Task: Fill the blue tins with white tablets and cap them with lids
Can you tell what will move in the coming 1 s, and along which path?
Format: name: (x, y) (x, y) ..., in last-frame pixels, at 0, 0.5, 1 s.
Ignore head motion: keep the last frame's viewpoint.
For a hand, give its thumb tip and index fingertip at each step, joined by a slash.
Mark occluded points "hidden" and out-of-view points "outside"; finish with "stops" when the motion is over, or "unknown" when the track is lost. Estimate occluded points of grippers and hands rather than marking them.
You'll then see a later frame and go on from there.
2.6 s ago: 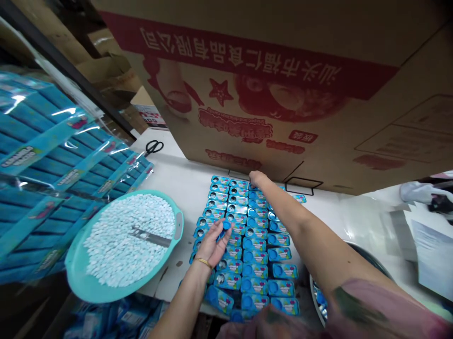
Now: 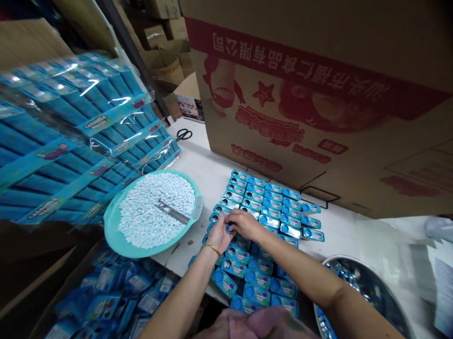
handful of round blue lids: (229, 228) (226, 240) (223, 242)
left hand: (224, 213)/(232, 215) (229, 225)/(232, 223) (207, 228)/(220, 228)
right hand: (229, 229)/(225, 224) (237, 184)/(238, 183) unknown

